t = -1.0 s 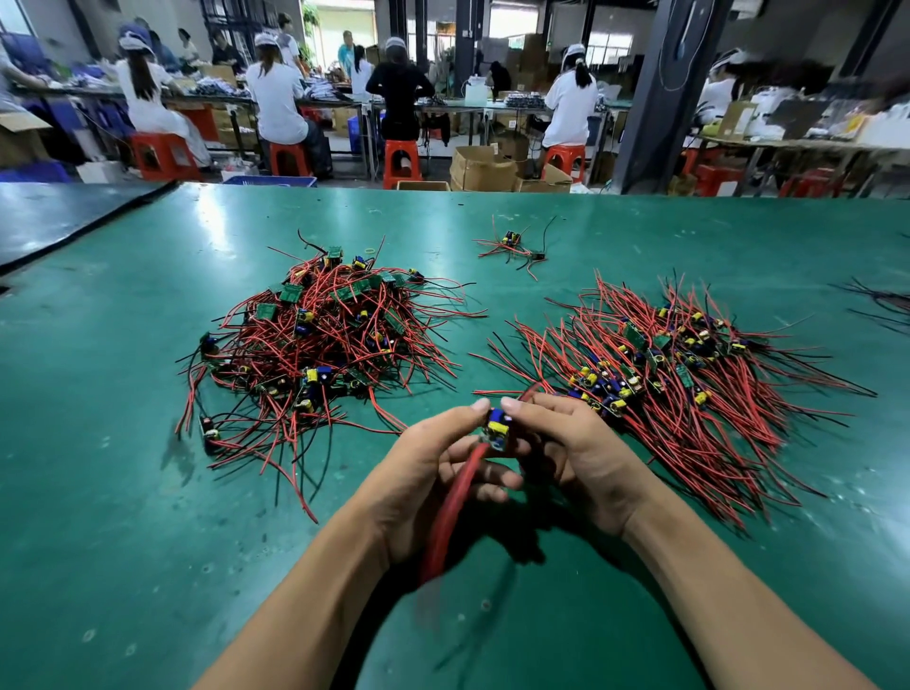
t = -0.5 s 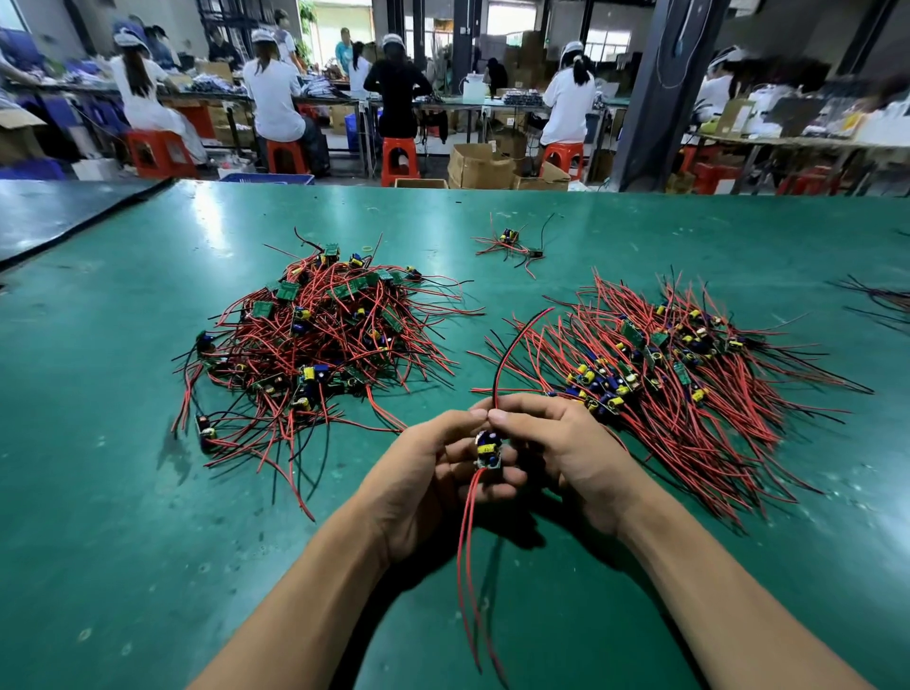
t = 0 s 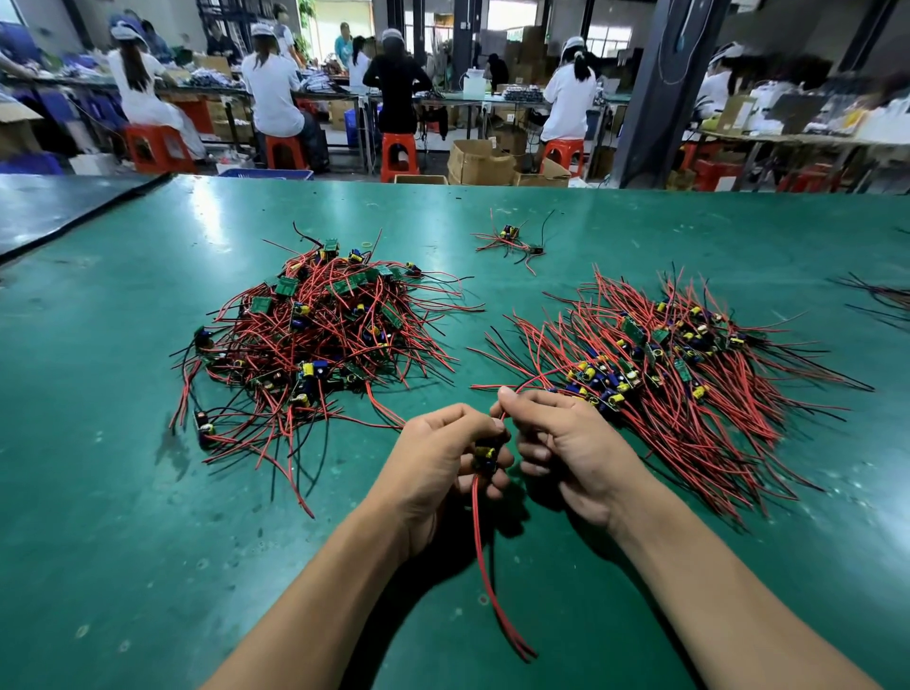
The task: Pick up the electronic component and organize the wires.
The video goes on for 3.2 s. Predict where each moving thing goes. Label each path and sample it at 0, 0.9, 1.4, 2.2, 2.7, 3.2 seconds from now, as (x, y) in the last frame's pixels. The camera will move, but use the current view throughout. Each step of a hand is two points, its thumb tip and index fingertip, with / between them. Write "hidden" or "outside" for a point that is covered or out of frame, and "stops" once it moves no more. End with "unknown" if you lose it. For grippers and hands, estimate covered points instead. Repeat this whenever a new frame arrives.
small circuit board with red wires: (486, 457) (478, 477) (487, 474) (492, 489) (494, 487) (496, 411)
left hand: (504, 434)/(504, 438) (509, 461)/(512, 471) (512, 454)/(514, 462) (523, 466)/(524, 478) (523, 459)/(524, 470) (459, 383)/(493, 390)
right hand: (500, 394)/(496, 414) (551, 372)/(556, 385) (545, 360)/(545, 376) (541, 360)/(546, 396) (558, 351)/(555, 386) (499, 418)/(502, 397)

